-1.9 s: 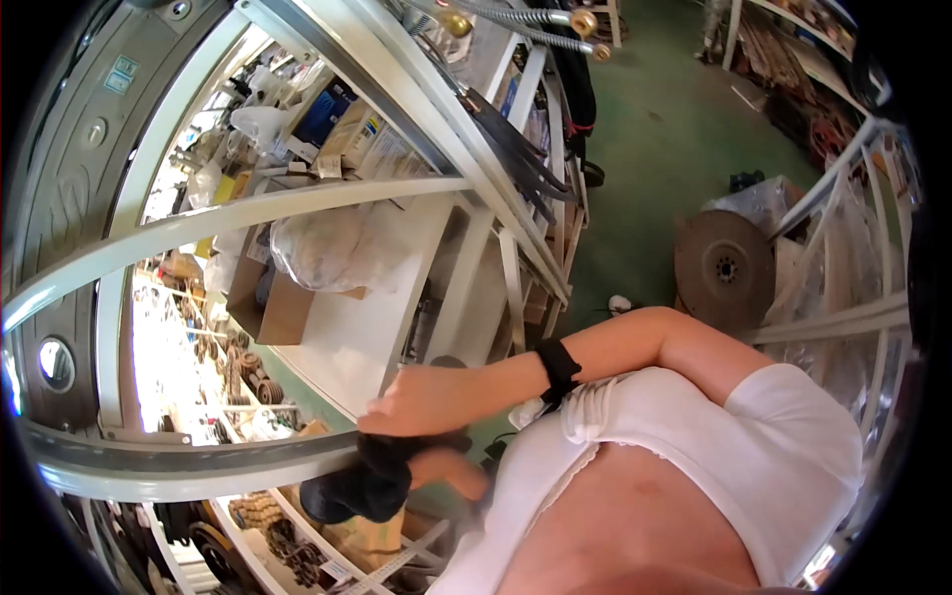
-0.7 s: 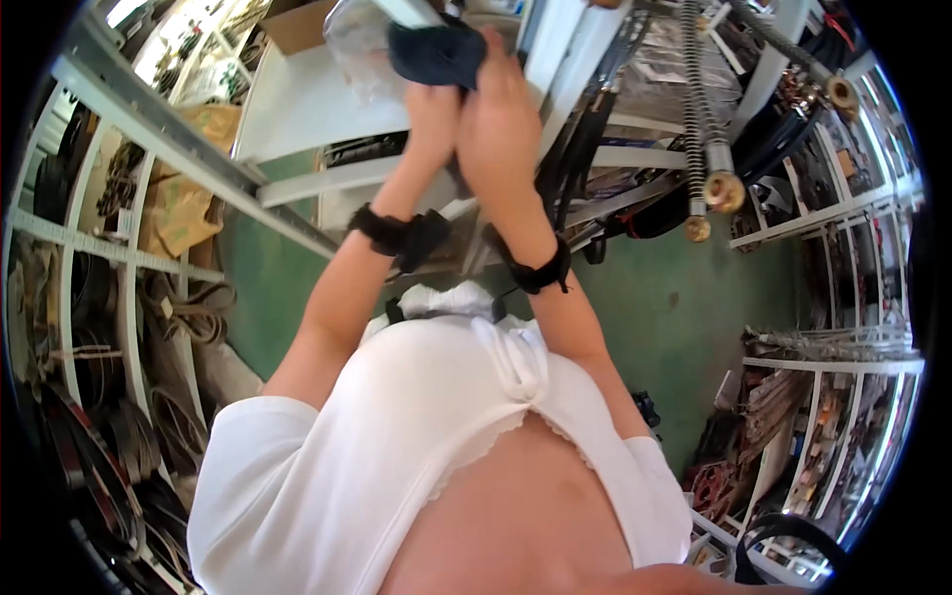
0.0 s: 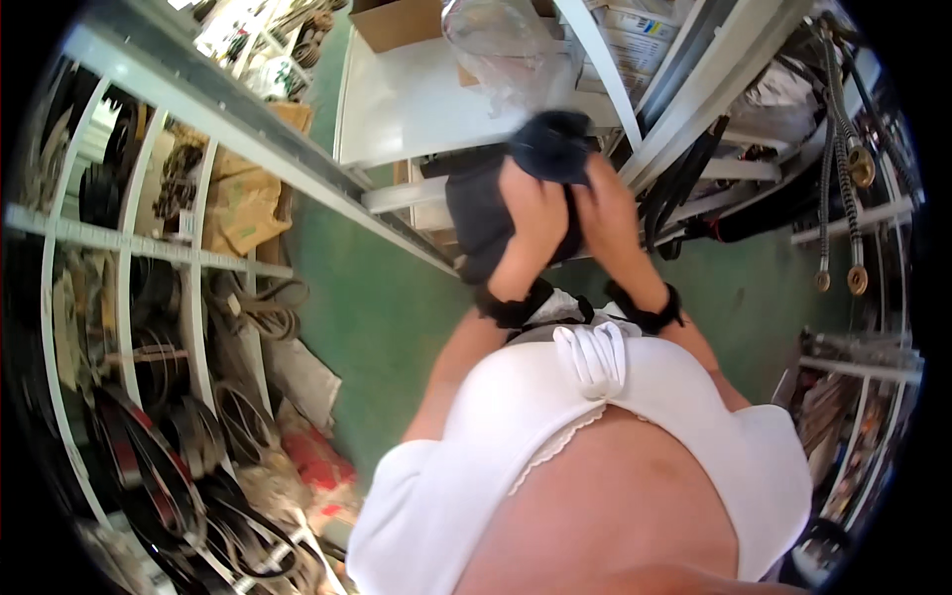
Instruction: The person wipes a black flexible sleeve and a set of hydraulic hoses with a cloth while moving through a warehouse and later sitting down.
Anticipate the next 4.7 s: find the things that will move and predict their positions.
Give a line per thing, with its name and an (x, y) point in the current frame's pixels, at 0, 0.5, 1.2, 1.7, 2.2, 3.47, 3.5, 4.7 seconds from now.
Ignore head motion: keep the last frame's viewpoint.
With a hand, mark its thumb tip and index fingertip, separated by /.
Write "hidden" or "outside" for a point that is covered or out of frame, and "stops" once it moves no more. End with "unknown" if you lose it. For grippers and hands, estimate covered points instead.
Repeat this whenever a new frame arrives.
black cleaning cloth: (533, 171) (464, 198) (446, 256) (437, 254) (453, 239) (624, 349) (631, 352) (574, 435)
left hand: (550, 163)/(551, 146) (454, 203)/(461, 185) (445, 230)/(445, 217) (420, 256)/(416, 245) (431, 227)/(423, 218) (560, 354)/(570, 338) (552, 355)/(563, 339) (307, 58)/(284, 42)
right hand: (575, 186)/(569, 155) (503, 248)/(505, 216) (587, 435)/(590, 442) (547, 430)/(540, 434) (663, 479)/(652, 467) (638, 341)/(647, 337) (650, 341)/(657, 339) (565, 433)/(563, 449)

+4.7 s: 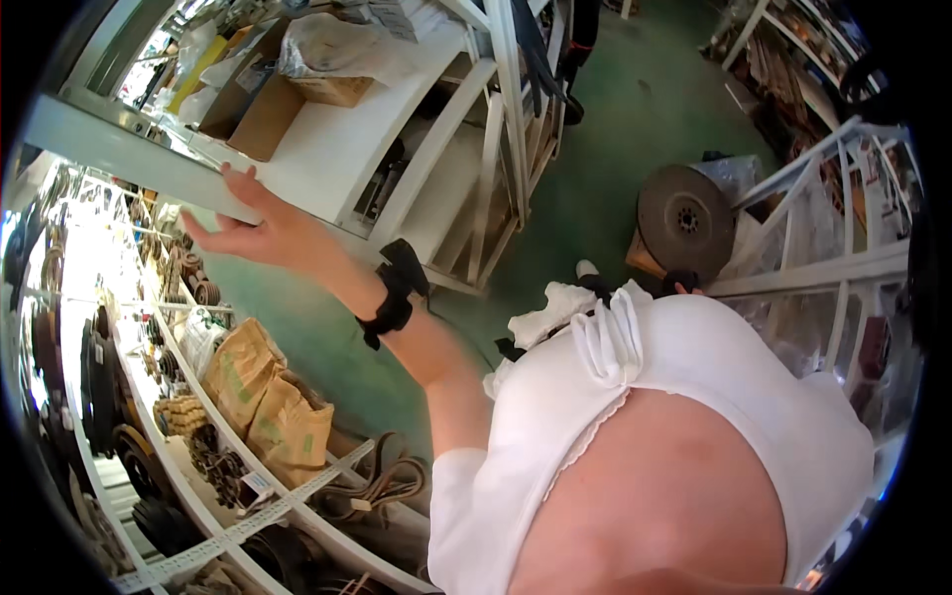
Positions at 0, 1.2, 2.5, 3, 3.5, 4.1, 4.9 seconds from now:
black cleaning cloth: (680, 281) (611, 276) (608, 232) (606, 230) (603, 229) (605, 212) (485, 197)
left hand: (232, 170)/(196, 202) (223, 230)/(196, 242) (212, 232)/(204, 233) (233, 202)/(221, 210) (226, 188)/(212, 198) (369, 220)/(322, 229) (451, 170)/(435, 139)
right hand: (673, 287)/(686, 299) (609, 272)/(615, 279) (615, 245)/(622, 246) (623, 240)/(634, 242) (609, 234)/(622, 235) (610, 208)/(620, 200) (451, 147)/(449, 143)

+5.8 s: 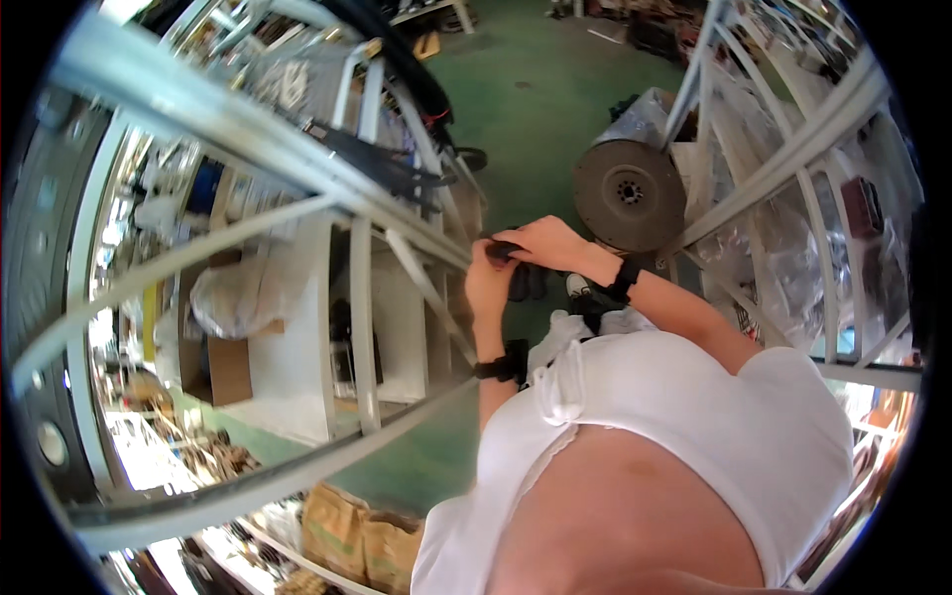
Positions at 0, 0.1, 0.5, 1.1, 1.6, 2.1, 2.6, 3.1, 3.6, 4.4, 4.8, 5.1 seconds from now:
black cleaning cloth: (503, 253) (502, 233) (542, 173) (515, 102) (384, 74) (386, 55) (383, 50) (390, 55) (404, 61) (359, 30) (385, 60) (364, 40)
left hand: (513, 264)/(491, 246) (509, 249)/(490, 233) (531, 182)/(526, 165) (488, 109)/(481, 92) (389, 57)/(337, 65) (361, 48)/(322, 68) (351, 47)/(320, 55) (372, 46)/(337, 54) (389, 62)/(355, 65) (337, 35)/(300, 49) (366, 69)/(339, 78) (339, 47)/(313, 63)
right hand: (513, 258)/(497, 240) (512, 245)/(496, 211) (550, 191)/(542, 136) (560, 116)/(561, 93) (408, 93)/(397, 70) (416, 82)/(393, 56) (421, 76)/(386, 62) (418, 80)/(392, 67) (428, 76)/(403, 70) (391, 49)/(357, 29) (405, 70)/(375, 58) (396, 57)/(361, 43)

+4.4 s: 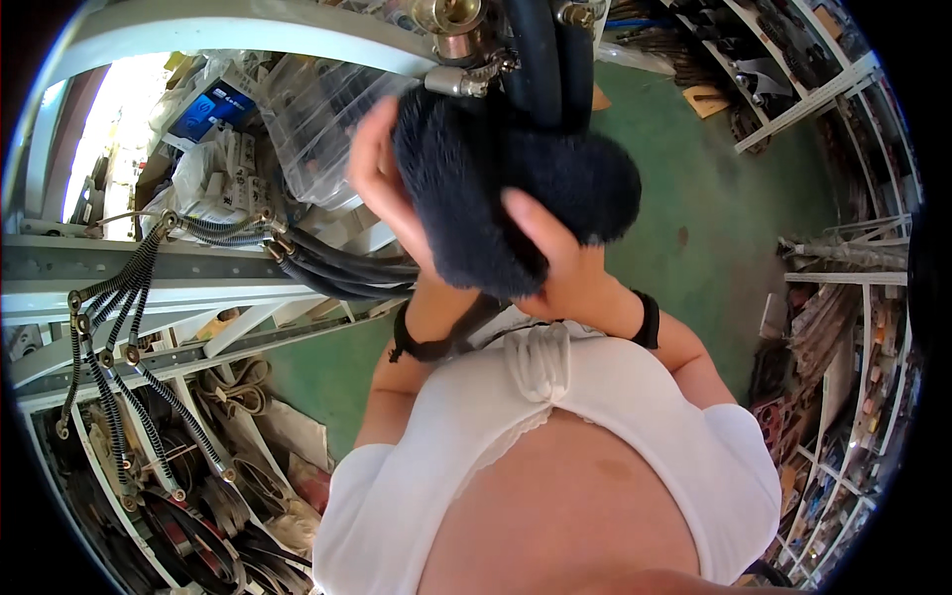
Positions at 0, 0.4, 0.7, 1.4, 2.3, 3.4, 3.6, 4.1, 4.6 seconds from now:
black cleaning cloth: (498, 190) (499, 224) (485, 206) (506, 224) (490, 220) (503, 243) (535, 243) (551, 215) (526, 225)
left hand: (472, 144)/(386, 106) (481, 189)/(428, 168) (439, 174)/(380, 150) (499, 213)/(460, 190) (469, 195)/(477, 161) (514, 234)/(445, 191) (525, 244)/(472, 199) (537, 198)/(456, 234) (550, 228)/(468, 219)
right hand: (490, 259)/(483, 198) (497, 256)/(479, 219) (483, 265)/(453, 225) (510, 256)/(493, 227) (486, 277)/(501, 251) (536, 282)/(543, 252) (584, 272)/(587, 249) (603, 239)/(593, 186) (562, 220)/(553, 191)

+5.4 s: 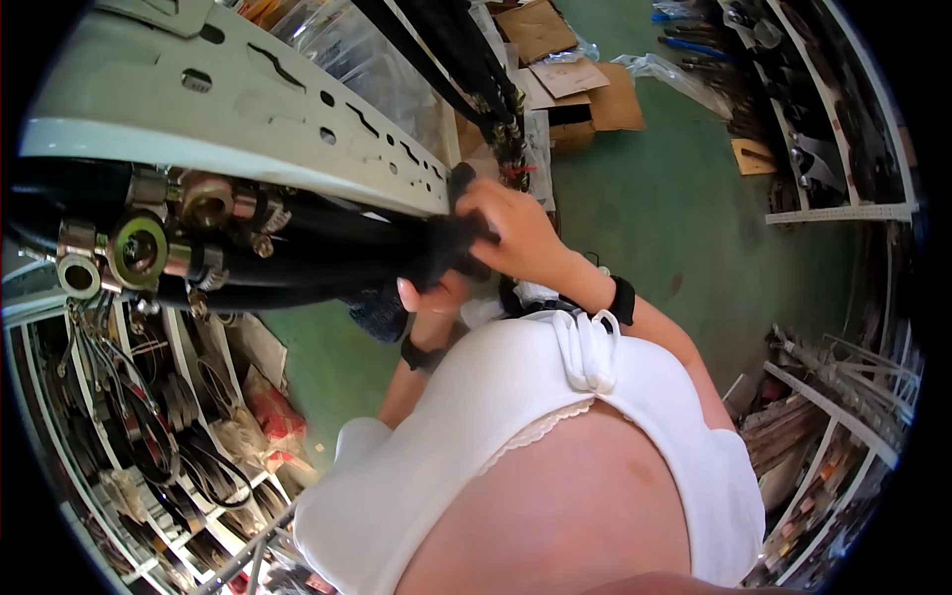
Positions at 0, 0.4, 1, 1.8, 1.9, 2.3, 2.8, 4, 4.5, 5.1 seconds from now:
black cleaning cloth: (439, 250) (387, 249) (391, 253) (431, 247) (438, 250) (404, 236) (442, 244) (458, 240) (469, 243) (532, 198)
left hand: (423, 276)/(413, 230) (406, 255)/(353, 265) (431, 240)/(410, 219) (479, 245)/(467, 221) (481, 244)/(468, 220) (492, 238)/(472, 211) (500, 244)/(474, 219) (486, 237)/(477, 208) (512, 244)/(494, 201) (548, 224)/(542, 172)
right hand: (472, 241)/(461, 216) (426, 230)/(416, 201) (419, 207)/(411, 175) (437, 226)/(437, 186) (448, 220)/(446, 188) (397, 220)/(401, 162) (452, 236)/(451, 199) (506, 224)/(469, 182) (494, 224)/(479, 191) (581, 228)/(587, 209)

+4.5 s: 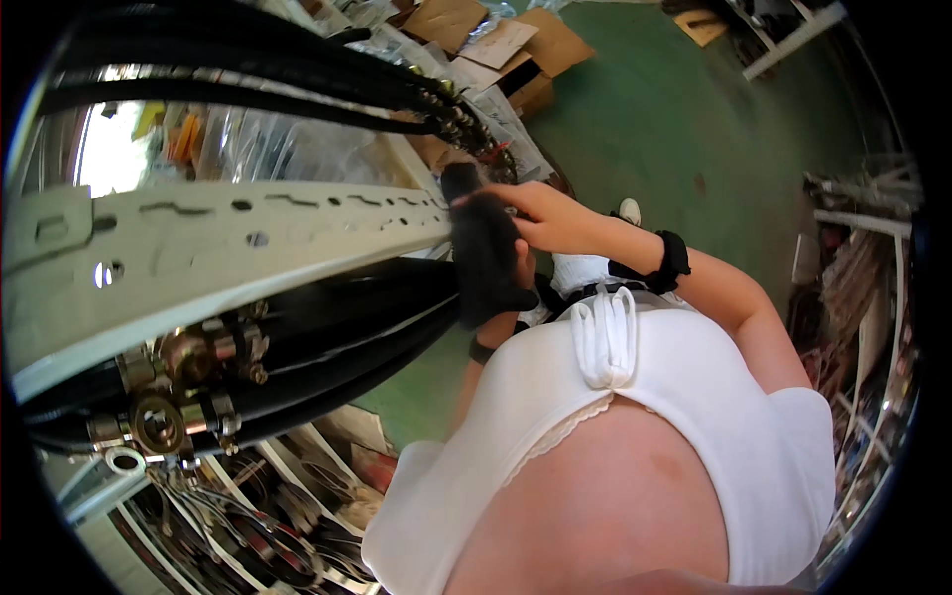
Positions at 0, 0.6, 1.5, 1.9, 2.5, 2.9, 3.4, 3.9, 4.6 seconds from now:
black cleaning cloth: (482, 250) (517, 177) (793, 132) (773, 70) (791, 41) hidden hidden hidden (813, 34)
left hand: (523, 230)/(485, 199) (547, 193)/(513, 148) (767, 133)/(781, 127) (762, 54)/(775, 52) (772, 28)/(782, 24) unknown
right hand: (495, 220)/(465, 197) (578, 181)/(574, 160) (796, 146)/(818, 139) (783, 90)/(788, 96) (815, 72)/(817, 70) unknown

